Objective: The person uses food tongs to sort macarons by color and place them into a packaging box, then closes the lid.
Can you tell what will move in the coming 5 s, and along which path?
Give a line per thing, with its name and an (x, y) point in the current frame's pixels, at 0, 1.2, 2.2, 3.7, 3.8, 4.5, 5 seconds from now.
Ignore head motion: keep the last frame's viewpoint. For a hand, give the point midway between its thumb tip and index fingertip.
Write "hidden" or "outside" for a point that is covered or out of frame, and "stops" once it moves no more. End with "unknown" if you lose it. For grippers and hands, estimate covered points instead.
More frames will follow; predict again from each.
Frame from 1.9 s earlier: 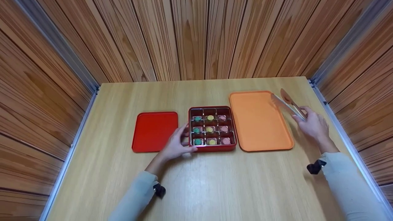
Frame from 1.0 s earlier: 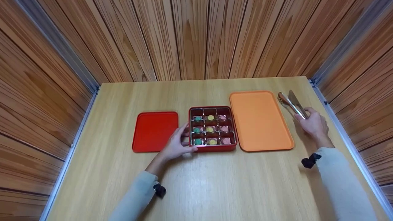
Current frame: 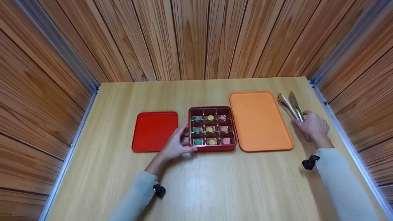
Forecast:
left hand: (196, 134) (181, 122) (154, 125) (143, 135) (144, 135) (144, 139) (143, 142)
right hand: (300, 118) (272, 103) (214, 102) (169, 113) (169, 114) (169, 116) (169, 120)

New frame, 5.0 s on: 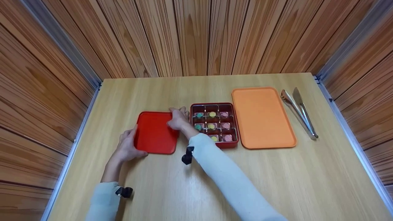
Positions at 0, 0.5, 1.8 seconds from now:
red square box lid: (157, 132) (157, 132) (170, 123)
left hand: (145, 138) (144, 140) (160, 133)
right hand: (171, 116) (171, 116) (182, 105)

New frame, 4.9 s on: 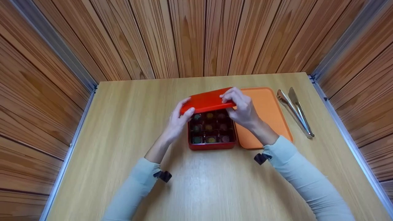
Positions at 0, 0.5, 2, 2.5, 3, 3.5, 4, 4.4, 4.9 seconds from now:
red square box lid: (209, 101) (208, 100) (211, 110) (211, 120) (210, 123) stops
left hand: (195, 104) (198, 105) (203, 118) (203, 129) (205, 132) (206, 131) (202, 120) (199, 111) (201, 112)
right hand: (229, 101) (226, 104) (225, 118) (224, 128) (223, 133) (225, 133) (230, 118) (227, 108) (227, 107)

